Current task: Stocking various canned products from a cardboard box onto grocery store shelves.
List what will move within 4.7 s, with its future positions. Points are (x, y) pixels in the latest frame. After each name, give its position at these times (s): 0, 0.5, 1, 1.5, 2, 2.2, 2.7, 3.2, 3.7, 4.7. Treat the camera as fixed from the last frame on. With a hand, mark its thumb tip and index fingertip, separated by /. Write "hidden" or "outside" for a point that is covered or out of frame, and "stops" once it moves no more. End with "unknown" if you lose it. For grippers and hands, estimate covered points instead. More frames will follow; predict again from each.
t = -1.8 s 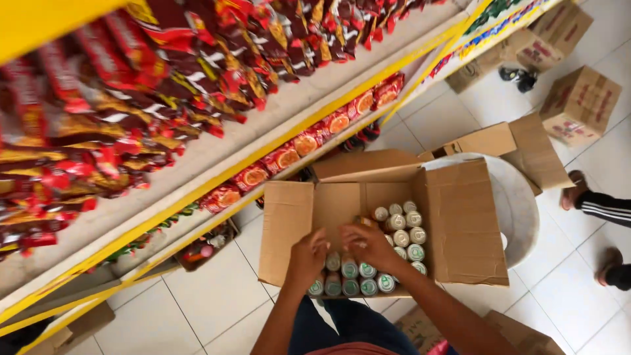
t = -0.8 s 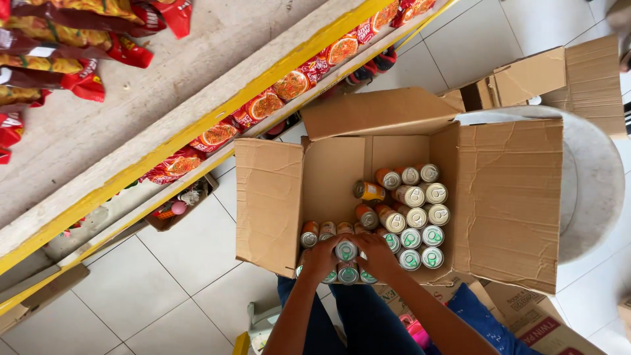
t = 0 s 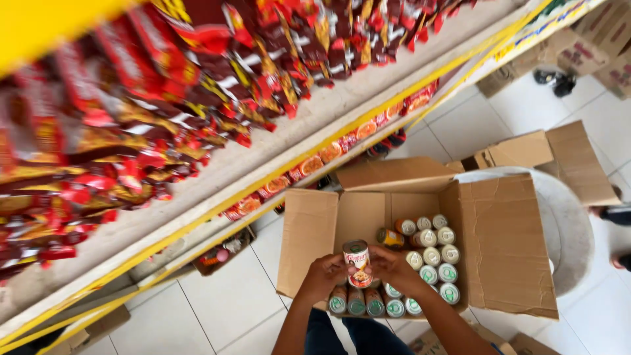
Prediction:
white and red Century tuna can with green-marked lid: (358, 264) (334, 274) hidden hidden hidden hidden hidden hidden hidden hidden
left hand: (353, 270)/(355, 261) (327, 282)/(325, 252) unknown
right hand: (366, 272)/(361, 251) (349, 274)/(340, 234) outside/(86, 240) unknown

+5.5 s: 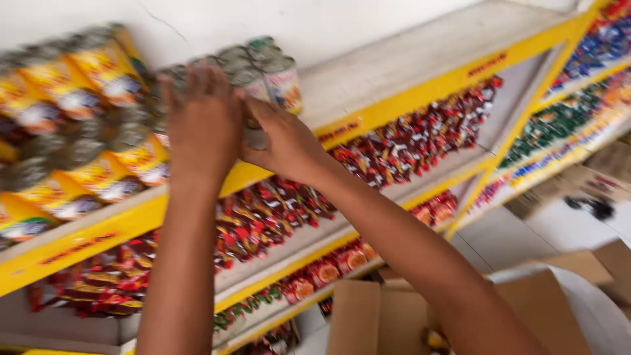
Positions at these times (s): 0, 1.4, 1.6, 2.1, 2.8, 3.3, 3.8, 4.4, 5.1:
white and red Century tuna can with green-marked lid: hidden outside outside (426, 335) (361, 235) (270, 95) (260, 101) (253, 103) (252, 101)
left hand: (238, 94)/(216, 75) outside outside (420, 340)/(416, 322) (355, 249)/(345, 233) (259, 111)/(244, 99) (253, 110)/(245, 102) (250, 129)/(249, 113) (253, 135)/(244, 112)
right hand: (240, 151)/(244, 94) outside outside (437, 341)/(431, 318) (372, 244)/(369, 217) (279, 109)/(281, 70) (268, 111)/(268, 77) (260, 116)/(262, 78) (257, 113)/(259, 88)

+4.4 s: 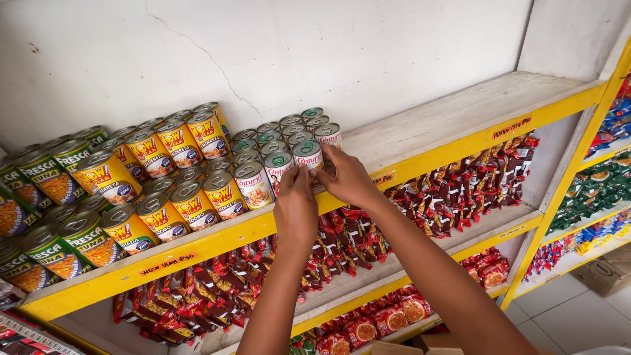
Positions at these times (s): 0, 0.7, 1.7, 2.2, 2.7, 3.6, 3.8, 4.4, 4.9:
white and red Century tuna can with green-marked lid: outside outside outside outside outside outside outside outside (420, 331)
left hand: (306, 180)/(306, 169) (308, 185)/(303, 168) outside/(424, 346) outside outside outside outside outside (418, 333)/(411, 317)
right hand: (314, 171)/(317, 144) (312, 169)/(314, 151) outside/(451, 348) outside outside outside outside outside (436, 341)/(432, 319)

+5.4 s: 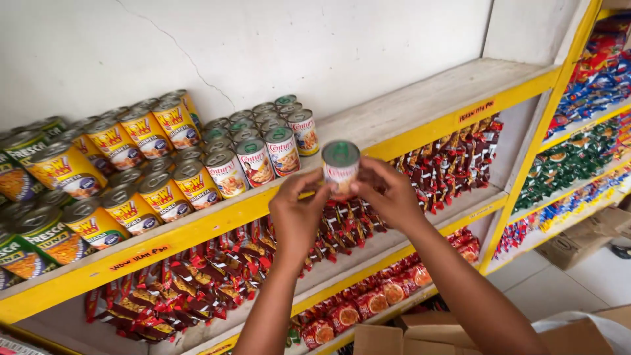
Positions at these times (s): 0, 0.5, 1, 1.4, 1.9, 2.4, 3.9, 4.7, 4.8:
white and red Century tuna can with green-marked lid: (341, 170) (307, 137) (305, 141) (306, 139) (306, 140) (306, 142) hidden hidden hidden
left hand: (332, 188)/(322, 169) (306, 160)/(296, 141) (309, 170)/(298, 150) (305, 171)/(301, 148) (305, 170)/(300, 149) (309, 171)/(303, 152) (347, 230)/(337, 206) outside outside
right hand: (354, 186)/(355, 162) (318, 146)/(316, 127) (313, 154)/(313, 133) (314, 154)/(317, 130) (312, 153)/(315, 133) (310, 155)/(312, 136) (368, 211)/(368, 193) outside outside

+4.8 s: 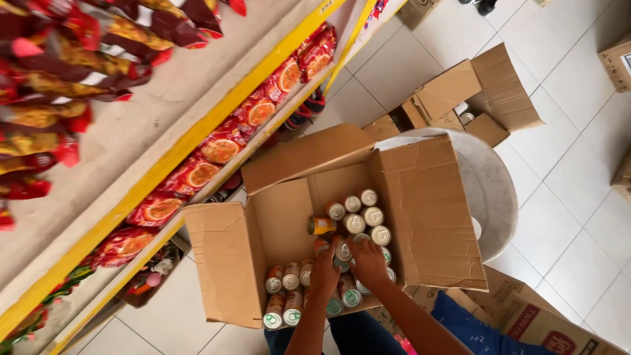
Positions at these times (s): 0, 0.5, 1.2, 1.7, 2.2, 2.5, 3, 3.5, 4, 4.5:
white and yellow Century tuna can with gold lid: (342, 250) (343, 255) (312, 289) outside hidden hidden hidden hidden hidden hidden
left hand: (339, 266)/(333, 242) (343, 268)/(333, 242) (310, 291)/(308, 271) outside/(233, 321) unknown
right hand: (350, 266)/(349, 239) (347, 269)/(346, 241) (319, 303)/(314, 269) (272, 351)/(266, 295) unknown

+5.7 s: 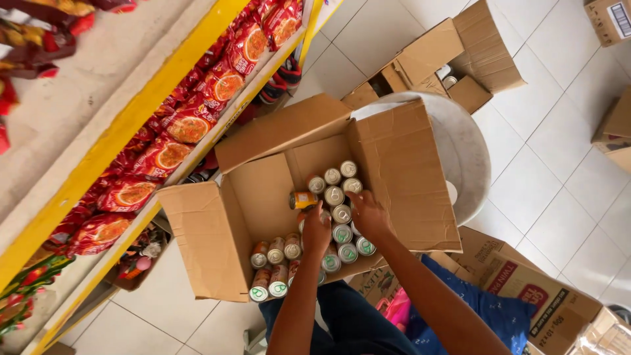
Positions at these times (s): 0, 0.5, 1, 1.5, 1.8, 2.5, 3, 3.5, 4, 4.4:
white and yellow Century tuna can with gold lid: (334, 195) (330, 195) (311, 202) (267, 234) (210, 271) hidden hidden hidden hidden hidden
left hand: (329, 217)/(320, 200) (329, 209)/(322, 187) (311, 211)/(306, 195) (262, 242)/(255, 222) (195, 295)/(182, 261) unknown
right hand: (355, 211)/(348, 193) (340, 205)/(329, 185) (320, 199)/(314, 184) (282, 240)/(274, 209) (236, 269)/(221, 226) unknown

